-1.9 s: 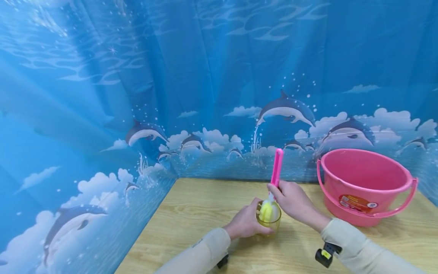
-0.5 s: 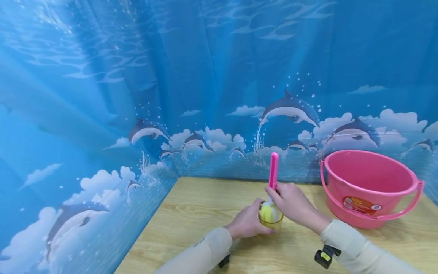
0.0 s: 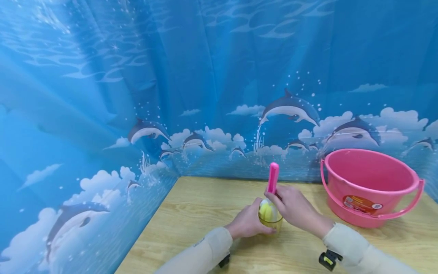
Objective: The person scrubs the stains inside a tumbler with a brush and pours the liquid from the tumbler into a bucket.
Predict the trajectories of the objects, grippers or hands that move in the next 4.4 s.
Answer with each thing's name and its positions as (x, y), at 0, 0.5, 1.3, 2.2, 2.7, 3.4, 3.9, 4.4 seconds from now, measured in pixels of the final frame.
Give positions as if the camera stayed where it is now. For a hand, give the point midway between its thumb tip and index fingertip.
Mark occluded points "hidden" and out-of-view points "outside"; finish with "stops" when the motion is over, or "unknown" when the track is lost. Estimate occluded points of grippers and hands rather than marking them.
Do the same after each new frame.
pink-handled sponge brush: (271, 192) (273, 196) (273, 192) (269, 191) (269, 194) (267, 199) (269, 203) (269, 205)
right hand: (266, 196) (269, 200) (267, 197) (266, 198) (265, 199) (264, 204) (265, 207) (268, 212)

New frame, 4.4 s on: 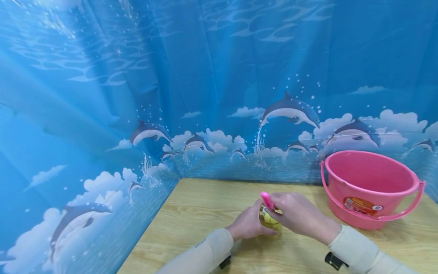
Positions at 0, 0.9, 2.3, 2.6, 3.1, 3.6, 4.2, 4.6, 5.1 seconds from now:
pink-handled sponge brush: (270, 205) (272, 201) (273, 189) (267, 197) (271, 193) (274, 189) (277, 195) (277, 199) (278, 191)
right hand: (268, 212) (269, 208) (269, 195) (262, 202) (266, 200) (267, 193) (270, 197) (272, 203) (271, 196)

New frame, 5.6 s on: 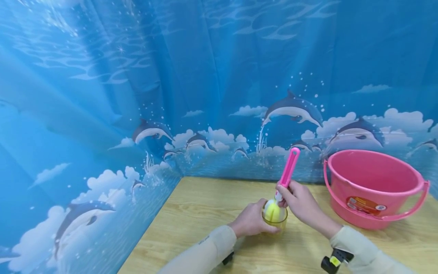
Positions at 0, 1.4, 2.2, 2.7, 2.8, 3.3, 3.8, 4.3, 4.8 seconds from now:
pink-handled sponge brush: (283, 185) (286, 184) (286, 185) (282, 192) (281, 195) (278, 204) (276, 207) (276, 208) (278, 213)
right hand: (276, 188) (278, 188) (279, 187) (275, 193) (274, 196) (273, 208) (271, 210) (271, 210) (275, 213)

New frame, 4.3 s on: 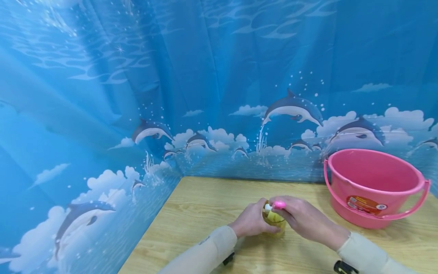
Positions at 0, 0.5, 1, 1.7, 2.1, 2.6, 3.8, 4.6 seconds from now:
pink-handled sponge brush: (276, 208) (278, 212) (278, 213) (278, 213) (281, 206) (288, 194) (286, 184) (287, 182)
right hand: (271, 210) (275, 213) (275, 215) (275, 214) (276, 210) (280, 197) (279, 189) (279, 187)

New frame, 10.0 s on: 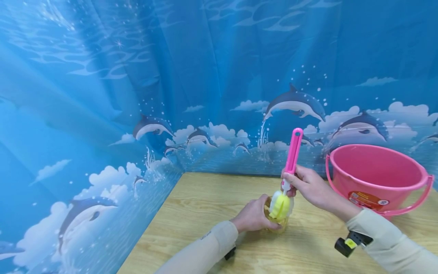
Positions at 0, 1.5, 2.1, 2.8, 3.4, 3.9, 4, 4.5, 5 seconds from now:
pink-handled sponge brush: (289, 173) (291, 171) (297, 169) (319, 164) (308, 177) (301, 186) (302, 188) (301, 198) (308, 208)
right hand: (282, 178) (283, 173) (289, 168) (310, 165) (300, 176) (295, 188) (295, 189) (297, 197) (305, 205)

